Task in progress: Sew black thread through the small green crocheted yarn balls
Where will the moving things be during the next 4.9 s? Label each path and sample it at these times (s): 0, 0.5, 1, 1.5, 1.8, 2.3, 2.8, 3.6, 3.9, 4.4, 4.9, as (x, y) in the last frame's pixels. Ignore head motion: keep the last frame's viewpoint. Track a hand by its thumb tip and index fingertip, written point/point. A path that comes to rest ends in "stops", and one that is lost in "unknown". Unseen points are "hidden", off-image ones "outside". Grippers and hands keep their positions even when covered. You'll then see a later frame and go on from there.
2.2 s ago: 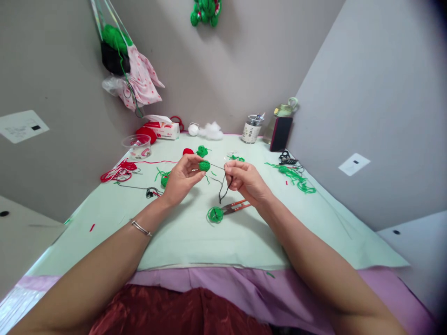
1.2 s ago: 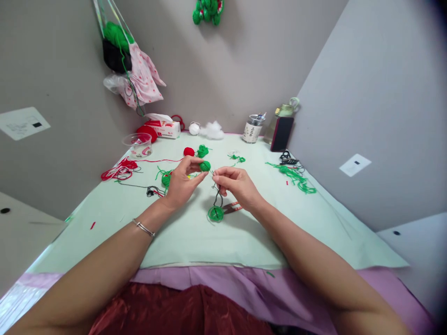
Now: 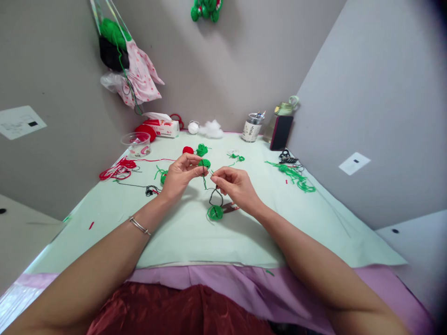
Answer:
small green crocheted ball: (205, 164) (205, 165) (207, 165) (205, 165) (207, 167) (208, 168) (211, 176) (206, 171) stops
needle with black thread: (215, 191) (215, 191) (215, 191) (216, 192) (215, 191) (214, 191) (216, 194) (258, 175) (229, 186) (221, 189) (218, 191)
left hand: (208, 169)/(201, 161) (208, 169)/(201, 161) (209, 167)/(202, 163) (208, 169)/(202, 163) (210, 170)/(204, 165) (211, 172)/(205, 166) (213, 182)/(214, 175) (208, 177)/(210, 169) (209, 174)/(211, 165) (209, 172)/(208, 160) (210, 176)/(210, 164)
right hand: (211, 178)/(213, 182) (211, 178)/(214, 183) (211, 177)/(213, 181) (212, 178)/(213, 182) (212, 177)/(213, 181) (211, 176)/(216, 177) (217, 170)/(219, 173) (306, 130)/(310, 138) (233, 159)/(235, 162) (218, 171)/(217, 172) (215, 176)/(216, 180)

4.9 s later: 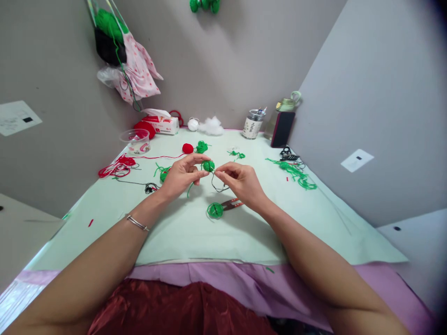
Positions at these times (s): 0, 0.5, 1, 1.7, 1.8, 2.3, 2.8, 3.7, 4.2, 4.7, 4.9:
small green crocheted ball: (208, 166) (208, 169) (209, 171) (209, 167) (209, 167) (208, 165) (209, 168) (209, 167) (211, 173) (183, 159) (191, 159)
needle with black thread: (219, 188) (217, 188) (217, 189) (218, 188) (217, 188) (218, 188) (217, 187) (218, 186) (218, 187) (272, 147) (262, 160)
left hand: (210, 173)/(210, 161) (210, 176)/(210, 165) (212, 177)/(210, 168) (214, 175)/(213, 163) (214, 174)/(213, 163) (211, 170)/(212, 160) (211, 171)/(212, 162) (212, 170)/(212, 163) (218, 180)/(214, 172) (187, 166)/(191, 160) (192, 165)/(194, 156)
right hand: (215, 173)/(216, 178) (216, 176)/(216, 180) (214, 175)/(215, 181) (214, 172)/(217, 179) (215, 173)/(215, 177) (216, 174)/(212, 176) (214, 174)/(212, 178) (215, 174)/(217, 168) (218, 169)/(218, 172) (343, 123)/(344, 138) (319, 126)/(322, 138)

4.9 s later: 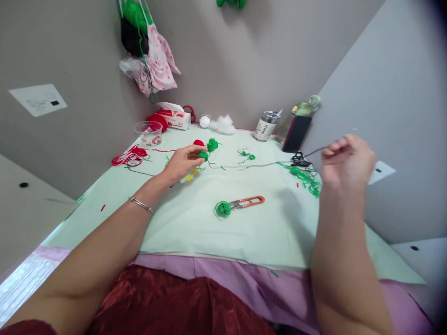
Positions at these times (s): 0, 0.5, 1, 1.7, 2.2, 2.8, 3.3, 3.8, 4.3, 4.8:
small green crocheted ball: (204, 155) (218, 163) (219, 165) (220, 169) (220, 170) (222, 172) (223, 170) (221, 175) (204, 162) (220, 166)
needle with black thread: (276, 163) (232, 180) (230, 181) (226, 183) (232, 185) (232, 184) (228, 185) (228, 191) (269, 152) (240, 183)
left hand: (205, 161)/(207, 153) (220, 168)/(222, 158) (222, 171)/(223, 161) (225, 177)/(218, 165) (225, 179)/(216, 167) (230, 183)/(218, 170) (230, 178)/(219, 169) (227, 179)/(222, 173) (204, 166)/(202, 161) (223, 172)/(217, 167)
right hand: (343, 132)/(345, 145) (239, 166)/(234, 167) (237, 167)/(232, 171) (231, 172)/(226, 176) (229, 171)/(226, 173) (228, 173)/(229, 174) (227, 173)/(225, 172) (228, 172)/(224, 174) (341, 130)/(339, 138) (250, 158)/(245, 153)

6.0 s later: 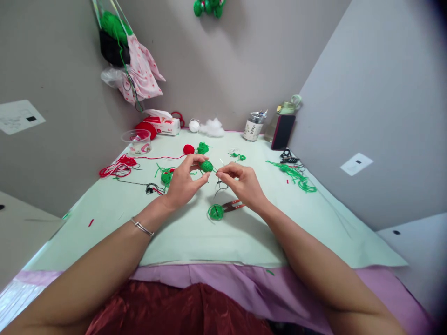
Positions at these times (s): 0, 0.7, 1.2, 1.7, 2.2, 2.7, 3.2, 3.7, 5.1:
needle with black thread: (220, 184) (219, 185) (218, 187) (218, 186) (213, 188) (216, 190) (267, 152) (228, 194) (219, 184)
left hand: (211, 174)/(207, 164) (212, 170)/(205, 160) (213, 171)/(204, 164) (213, 167)/(205, 166) (213, 171)/(205, 164) (213, 179)/(214, 172) (204, 179)/(205, 173) (212, 174)/(211, 165) (214, 175)/(211, 166)
right hand: (217, 174)/(217, 179) (219, 172)/(219, 176) (216, 175)/(217, 180) (214, 174)/(213, 175) (213, 173)/(218, 174) (218, 173)/(219, 177) (338, 128)/(342, 134) (237, 156)/(240, 160) (223, 172)/(219, 177)

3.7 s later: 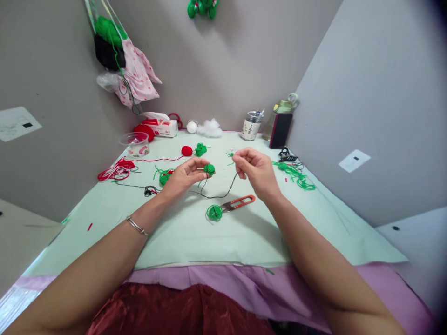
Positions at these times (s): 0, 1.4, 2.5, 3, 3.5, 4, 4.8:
small green crocheted ball: (209, 169) (206, 170) (170, 151) (204, 165) (206, 169) (206, 169) (210, 177)
needle with black thread: (225, 195) (216, 184) (232, 150) (219, 191) (217, 190) (217, 190) (215, 194)
left hand: (209, 175)/(208, 165) (211, 175)/(208, 166) (177, 154)/(168, 147) (207, 173)/(203, 161) (209, 176)/(205, 164) (211, 177)/(204, 168) (212, 182)/(212, 175)
right hand: (233, 156)/(236, 160) (218, 172)/(215, 177) (291, 127)/(289, 134) (220, 172)/(214, 172) (216, 177)/(213, 180) (213, 176)/(215, 181) (213, 174)/(215, 175)

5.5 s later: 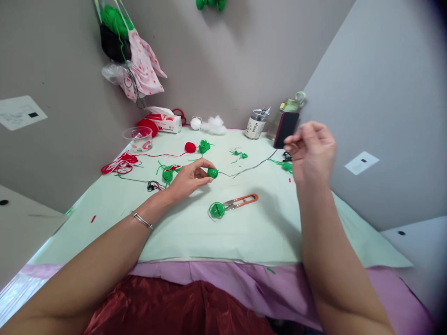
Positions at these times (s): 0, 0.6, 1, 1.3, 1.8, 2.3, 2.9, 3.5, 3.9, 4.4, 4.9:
needle with black thread: (255, 167) (220, 183) (220, 183) (220, 183) (221, 183) (221, 184) (214, 187) (244, 175) (225, 188) stops
left hand: (213, 180)/(213, 170) (214, 170)/(208, 163) (216, 174)/(210, 166) (216, 174)/(211, 166) (220, 177)/(215, 169) (220, 178)/(218, 169) (219, 179)/(217, 174) (212, 174)/(212, 164) (214, 174)/(215, 163) (215, 178)/(217, 167) (220, 178)/(215, 168)
right hand: (300, 128)/(303, 131) (226, 169)/(221, 172) (226, 172)/(221, 174) (224, 172)/(221, 175) (223, 172)/(223, 175) (223, 173)/(225, 175) (221, 170)/(217, 171) (269, 139)/(268, 143) (226, 171)/(222, 174) (225, 173)/(222, 176) (222, 174)/(223, 176)

